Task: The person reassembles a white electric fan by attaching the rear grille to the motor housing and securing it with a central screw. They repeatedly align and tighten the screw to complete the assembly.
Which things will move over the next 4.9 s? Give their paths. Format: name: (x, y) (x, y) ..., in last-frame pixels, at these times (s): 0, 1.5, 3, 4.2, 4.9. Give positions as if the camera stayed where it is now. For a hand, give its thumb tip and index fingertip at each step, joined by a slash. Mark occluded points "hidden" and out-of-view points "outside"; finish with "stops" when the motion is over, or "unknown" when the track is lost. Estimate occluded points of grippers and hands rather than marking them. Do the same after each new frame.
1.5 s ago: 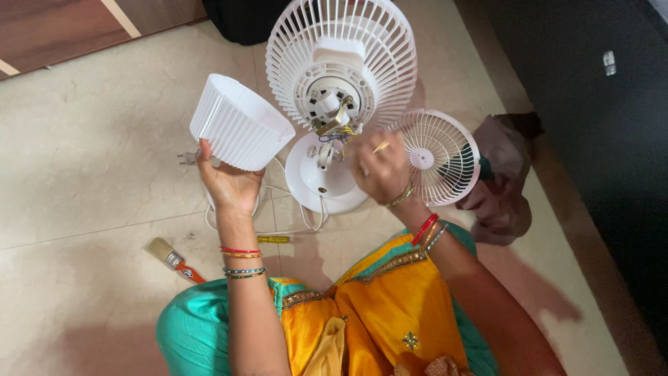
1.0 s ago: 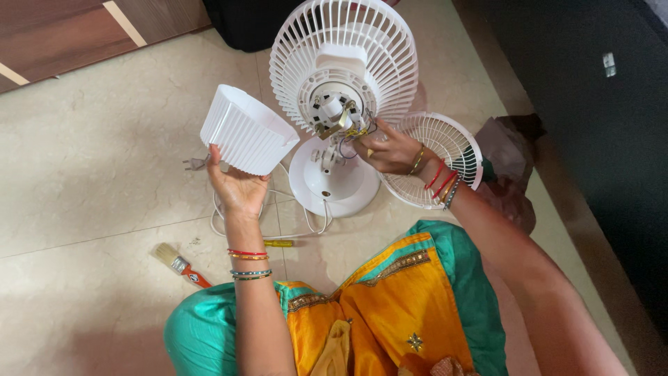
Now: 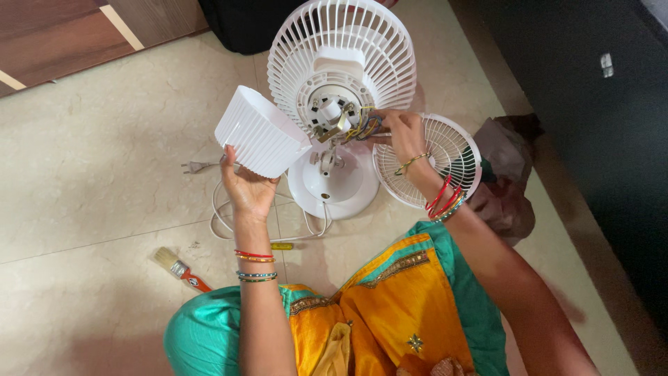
white ribbed motor cover: (261, 133) (292, 127) (332, 119) stops
left hand: (224, 149)/(250, 137) (279, 143)/(259, 122) (370, 159)/(283, 117) (363, 150)/(280, 119) (320, 139)/(288, 116)
right hand: (382, 118)/(370, 115) (362, 109)/(352, 94) (383, 95)/(375, 99) (363, 151)/(372, 99) (357, 145)/(376, 97)

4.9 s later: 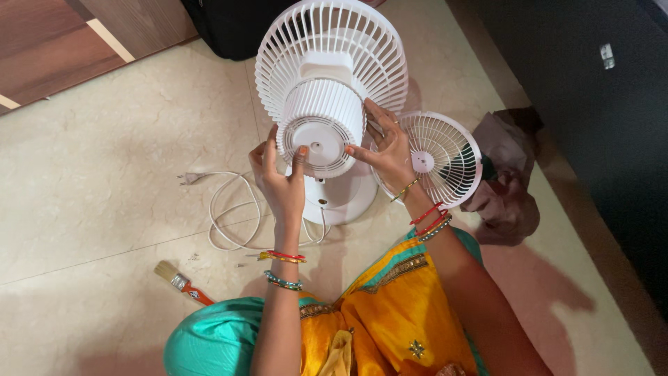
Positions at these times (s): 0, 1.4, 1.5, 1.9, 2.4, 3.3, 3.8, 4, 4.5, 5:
left hand: (308, 149)/(274, 127) (296, 148)/(305, 148) (293, 149)/(293, 137) (297, 154)/(277, 128) (297, 150)/(275, 129) (298, 158)/(271, 132) (307, 170)/(309, 153) (310, 170)/(311, 158) (323, 173)/(312, 150) (331, 165)/(295, 141)
right hand: (346, 153)/(365, 102) (353, 140)/(365, 110) (352, 138)/(364, 108) (352, 148)/(370, 91) (335, 128)/(320, 61) (341, 126)/(334, 58) (341, 130)/(332, 64) (344, 130)/(336, 66) (346, 132)/(339, 68) (353, 124)/(365, 71)

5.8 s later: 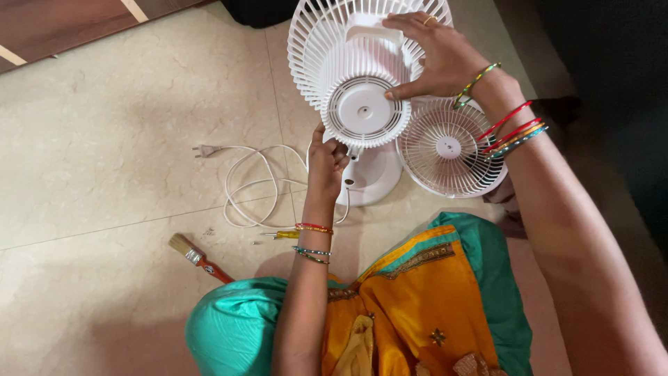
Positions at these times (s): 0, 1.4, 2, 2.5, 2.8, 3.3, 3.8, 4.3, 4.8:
white ribbed motor cover: (364, 96) (366, 97) (367, 97) (366, 96) (365, 94) (365, 91) (360, 97) (381, 97) (384, 90)
left hand: (338, 144)/(331, 120) (361, 150)/(327, 132) (361, 151)/(331, 132) (376, 163)/(378, 157) (377, 164)/(379, 159) (330, 139)/(320, 123) (362, 139)/(335, 122) (419, 146)/(363, 97) (412, 139)/(361, 81)
right hand: (391, 100)/(387, 21) (392, 91)/(392, 29) (390, 88)/(389, 31) (388, 90)/(387, 32) (386, 94)/(386, 21) (383, 89)/(389, 16) (378, 97)/(384, 21) (380, 98)/(390, 19) (412, 117)/(407, 107)

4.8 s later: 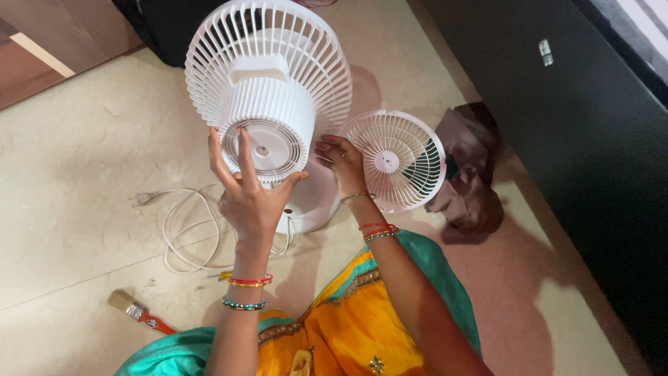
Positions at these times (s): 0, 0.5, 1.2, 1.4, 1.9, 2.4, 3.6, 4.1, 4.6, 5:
left hand: (310, 173)/(237, 128) (305, 168)/(240, 130) (303, 173)/(235, 134) (305, 173)/(236, 132) (304, 173)/(235, 135) (296, 167)/(242, 134) (283, 161)/(252, 132) (281, 168)/(253, 139) (255, 170)/(229, 152) (191, 183)/(196, 175)
right hand: (328, 144)/(324, 134) (318, 146)/(319, 143) (309, 165)/(323, 133) (309, 167)/(325, 139) (301, 177)/(325, 135) (315, 166)/(323, 142) (284, 181)/(320, 137) (247, 129)/(240, 91) (246, 129)/(238, 99) (243, 133)/(236, 101)

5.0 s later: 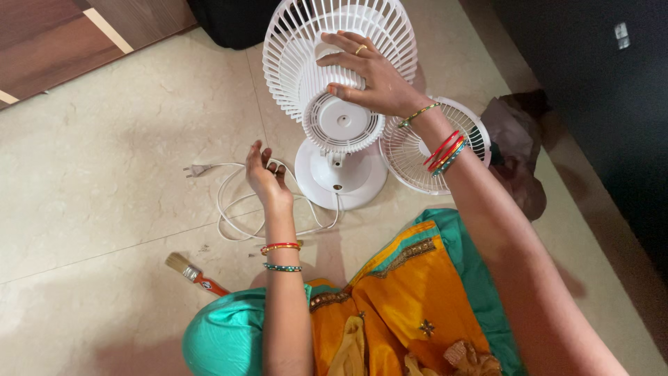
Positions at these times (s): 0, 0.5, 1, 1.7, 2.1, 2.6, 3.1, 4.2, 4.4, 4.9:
white ribbed motor cover: (342, 104) (341, 104) (341, 105) (344, 108) (346, 111) (350, 111) stops
left hand: (256, 151)/(259, 145) (276, 149)/(282, 144) (248, 150)/(261, 149) (351, 141)/(339, 146) (351, 138)/(346, 128) (352, 135)/(347, 136) (359, 131)/(345, 135) (350, 130)/(323, 116) stops
right hand: (330, 95)/(322, 67) (329, 93)/(319, 66) (329, 92)/(321, 66) (331, 95)/(327, 68) (332, 97)/(327, 70) (336, 100)/(330, 74) stops

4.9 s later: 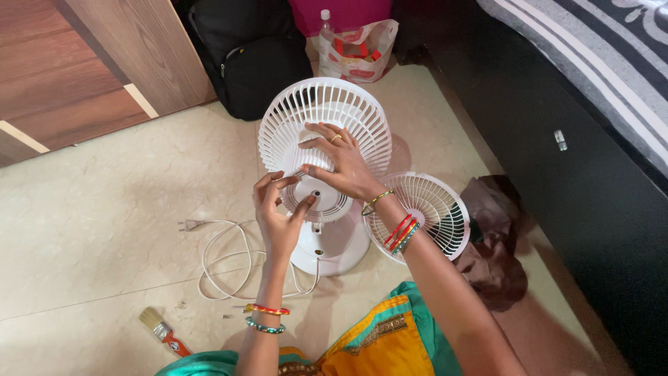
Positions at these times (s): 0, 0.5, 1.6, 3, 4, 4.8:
white ribbed motor cover: (317, 182) (319, 183) (316, 189) (305, 261) (332, 263) (330, 267)
left hand: (315, 198)/(295, 181) (325, 211)/(295, 180) (344, 222)/(285, 187) (282, 268)/(284, 255) (309, 267)/(307, 259) (305, 267)/(304, 260)
right hand: (304, 171)/(302, 148) (312, 157)/(302, 143) (380, 141)/(369, 133) (317, 245)/(308, 245) (329, 249)/(316, 241) (327, 252)/(316, 243)

